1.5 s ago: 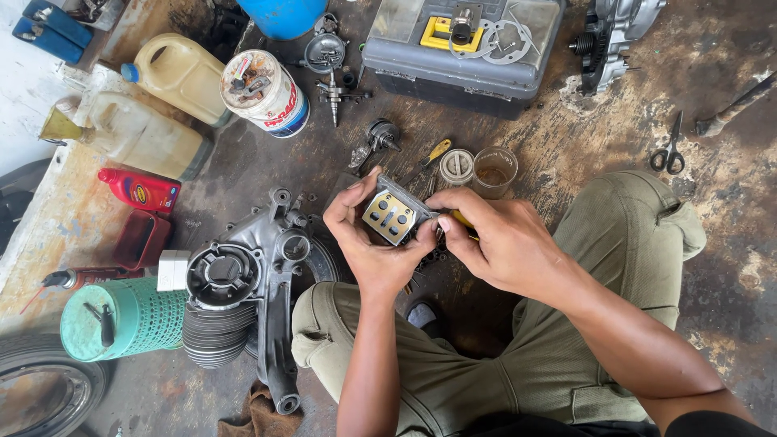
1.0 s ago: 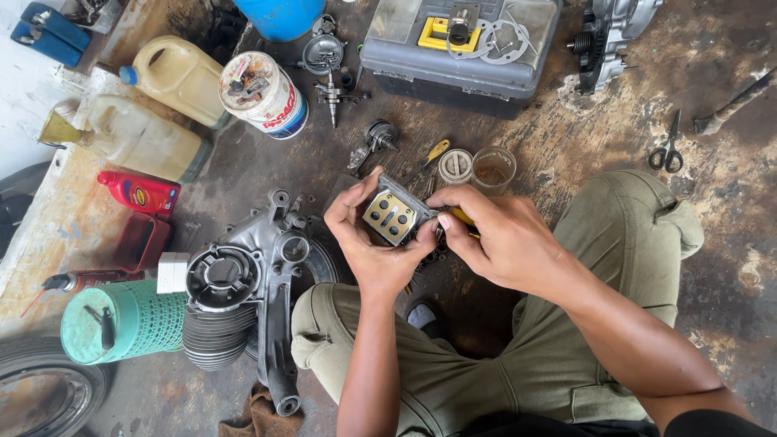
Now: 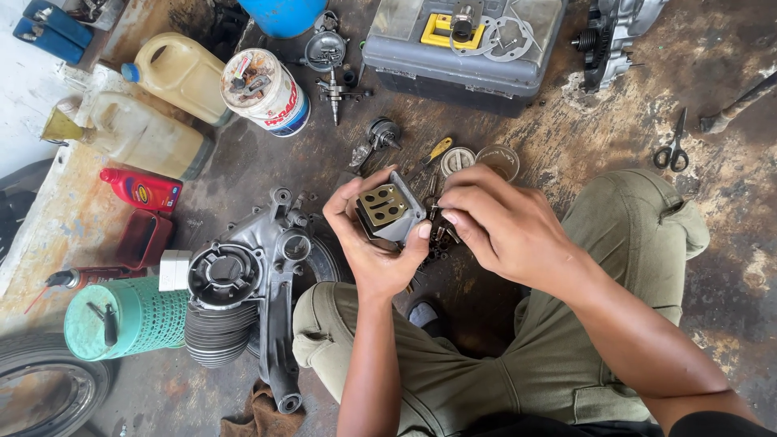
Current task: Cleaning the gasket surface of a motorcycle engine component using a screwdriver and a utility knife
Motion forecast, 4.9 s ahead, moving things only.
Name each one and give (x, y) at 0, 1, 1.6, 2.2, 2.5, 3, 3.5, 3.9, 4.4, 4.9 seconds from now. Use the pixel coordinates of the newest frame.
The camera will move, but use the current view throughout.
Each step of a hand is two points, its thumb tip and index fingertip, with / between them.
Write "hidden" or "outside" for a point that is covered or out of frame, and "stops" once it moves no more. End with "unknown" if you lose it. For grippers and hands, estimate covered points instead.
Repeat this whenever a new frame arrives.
yellow and grey utility knife: (459, 222) (512, 210) (512, 212) (515, 209) (517, 210) (516, 212) (517, 210) (488, 223) (479, 244) (506, 213)
left hand: (429, 223)/(357, 184) (435, 220)/(367, 176) (432, 218)/(366, 173) (435, 220)/(367, 175) (436, 221)/(370, 176) (436, 224)/(371, 177) (435, 226)/(371, 177) (437, 228)/(366, 179) (440, 244)/(363, 177) (439, 244)/(368, 179)
right hand: (456, 211)/(443, 204) (444, 205)/(437, 210) (446, 202)/(440, 208) (452, 199)/(445, 214) (455, 199)/(449, 214) (456, 204)/(448, 217) (455, 199)/(449, 213) (459, 210)/(449, 203) (440, 220)/(442, 225) (469, 189)/(459, 169)

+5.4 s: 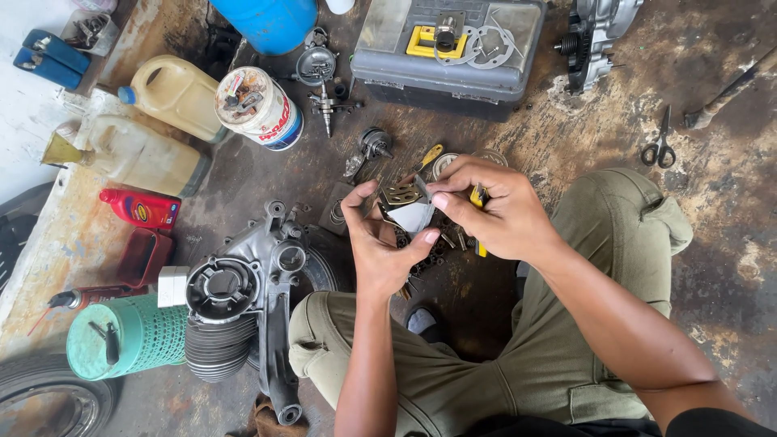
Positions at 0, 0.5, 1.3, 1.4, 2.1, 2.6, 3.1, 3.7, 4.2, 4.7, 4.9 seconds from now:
metal reed valve block: (407, 206) (413, 206) (403, 203) (400, 202) (384, 202) (384, 205) (388, 204) (386, 203) (396, 213) (413, 213) (413, 212)
yellow and grey utility knife: (480, 218) (486, 216) (479, 206) (480, 201) (492, 225) (502, 217) (482, 225) (549, 181) (540, 206) (587, 203) (586, 205)
left hand: (438, 238)/(376, 188) (443, 245)/(378, 192) (438, 243)/(369, 192) (437, 237)/(364, 192) (421, 224)/(349, 197) (425, 227)/(360, 187) (428, 220)/(362, 182) (426, 224)/(365, 181) (426, 241)/(390, 188) (364, 213)/(430, 191) (361, 213)/(430, 192)
right hand: (439, 198)/(439, 202) (458, 188)/(445, 195) (470, 202)/(464, 166) (470, 193)/(459, 152) (493, 184)/(464, 178) (461, 217)/(446, 176) (436, 227)/(432, 204) (507, 183)/(486, 156) (474, 222)/(476, 199) (520, 196)/(524, 170) (518, 196)/(521, 171)

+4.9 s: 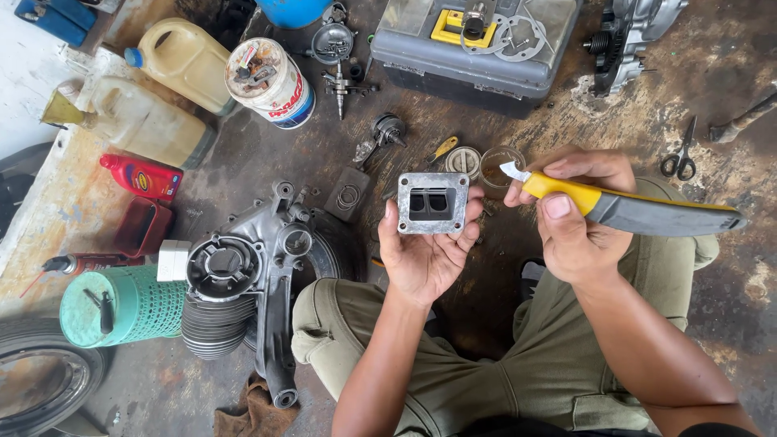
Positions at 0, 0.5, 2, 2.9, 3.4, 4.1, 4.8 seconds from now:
metal reed valve block: (432, 203) (434, 206) (434, 230) (416, 220) (420, 218) (430, 224) (420, 225)
yellow and grey utility knife: (625, 208) (614, 220) (609, 233) (598, 257) (584, 252) (538, 247) (509, 203)
left hand: (378, 200)/(452, 183) (379, 203)/(454, 188) (377, 241)/(471, 182) (373, 230)/(429, 172) (376, 229)/(431, 171) (382, 230)/(435, 172) (361, 220)/(421, 184)
right hand: (553, 193)/(556, 167) (536, 205)/(545, 180) (529, 211)/(539, 188) (507, 248)/(518, 222) (499, 243)/(511, 209) (493, 219)/(501, 190) (534, 271)/(497, 145)

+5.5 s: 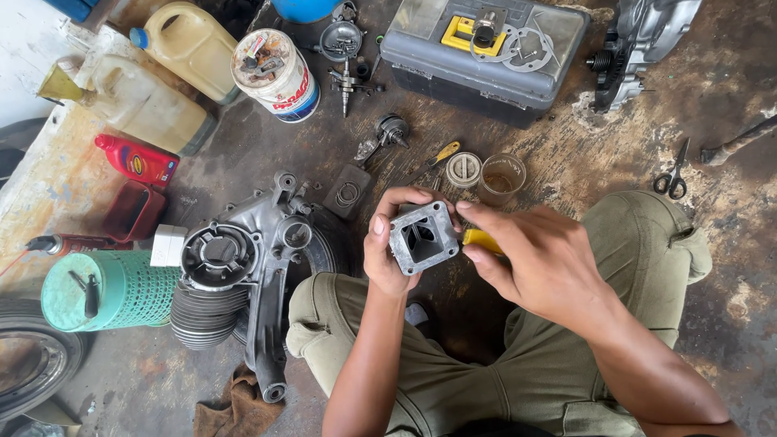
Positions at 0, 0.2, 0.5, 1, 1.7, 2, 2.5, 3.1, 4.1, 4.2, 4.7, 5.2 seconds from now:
metal reed valve block: (422, 237) (424, 238) (425, 236) (420, 232) (428, 235) (423, 234) (425, 230) (428, 229) (430, 231) (430, 234) (439, 242) (435, 245)
yellow and grey utility knife: (492, 246) (487, 246) (483, 237) (482, 232) (483, 222) (480, 226) (479, 225) (480, 222) (486, 221) (491, 203) (501, 204) (511, 207)
left hand: (377, 219)/(425, 202) (376, 221)/(425, 204) (384, 214)/(423, 204) (381, 211)/(414, 202) (388, 215)/(418, 210) (383, 214)/(416, 207) (387, 216)/(413, 205) (388, 212)/(414, 206) (386, 210)/(418, 205) (388, 213)/(421, 207) (401, 213)/(436, 212) (394, 214)/(433, 215)
right hand: (477, 249)/(466, 207) (466, 247)/(476, 223) (463, 237)/(484, 231) (459, 233)/(478, 230) (466, 225)/(485, 221) (457, 232)/(477, 221) (459, 226)/(476, 219) (459, 225)/(479, 217) (462, 223)/(483, 216) (470, 205)/(490, 196) (458, 226)/(465, 196) (487, 193)/(475, 211)

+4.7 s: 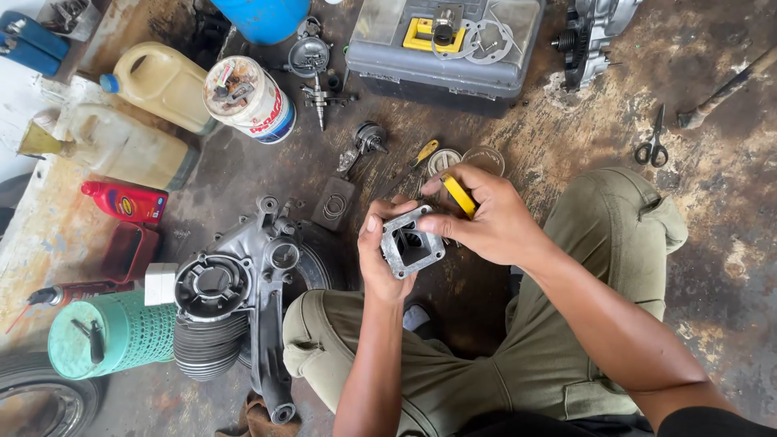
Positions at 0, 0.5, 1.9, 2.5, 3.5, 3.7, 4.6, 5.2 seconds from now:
metal reed valve block: (412, 242) (406, 245) (413, 211) (416, 199) (418, 206) (408, 207) (384, 196) (388, 196)
yellow and grey utility knife: (461, 198) (471, 199) (481, 210) (471, 233) (479, 232) (469, 224) (446, 223) (454, 215)
left hand: (370, 217)/(406, 212) (363, 220)/(401, 216) (368, 229)/(390, 191) (409, 216)/(389, 182) (407, 225)/(390, 171) (416, 232)/(406, 195) (398, 221)/(372, 205) (408, 218)/(376, 203)
right hand: (422, 225)/(426, 194) (446, 188)/(439, 207) (446, 212)/(447, 206) (445, 223)/(451, 213) (452, 221)/(450, 213) (448, 210)/(435, 204) (429, 225)/(416, 173) (440, 209)/(420, 177)

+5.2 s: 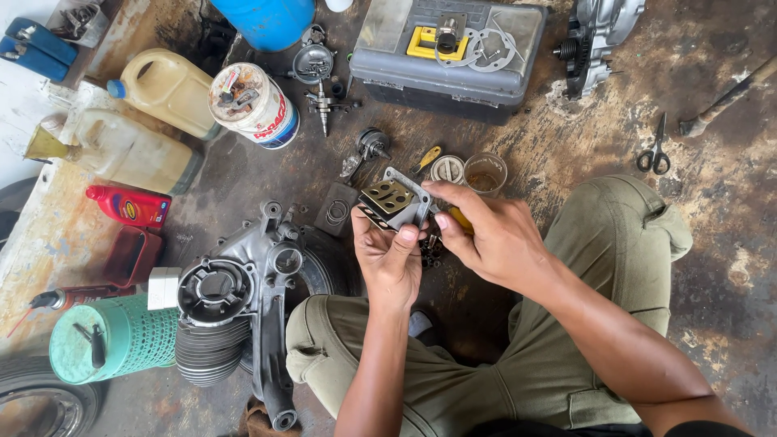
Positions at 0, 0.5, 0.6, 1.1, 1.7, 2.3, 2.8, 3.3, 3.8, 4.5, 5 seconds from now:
metal reed valve block: (395, 202) (396, 201) (396, 201) (397, 202) (398, 202) (396, 201) (395, 202) (395, 203) (398, 205) (402, 202) (411, 203)
yellow and grey utility knife: (460, 221) (460, 217) (460, 218) (459, 218) (460, 217) (457, 219) (458, 219) (457, 220) (459, 217) (467, 212) (473, 209)
left hand: (414, 223)/(383, 208) (415, 222)/(385, 207) (414, 222)/(384, 206) (414, 222)/(385, 209) (414, 221)/(387, 209) (414, 221)/(385, 211) (412, 223)/(384, 210) (412, 222)/(384, 208) (412, 225)/(385, 211) (411, 227)/(391, 200) (412, 226)/(401, 195)
right hand: (446, 215)/(427, 182) (444, 214)/(427, 183) (444, 216)/(425, 183) (448, 212)/(428, 182) (446, 216)/(428, 182) (443, 219)/(426, 181) (443, 220)/(423, 182) (442, 219)/(424, 182) (447, 214)/(429, 187) (486, 179)/(474, 119) (430, 228)/(439, 194)

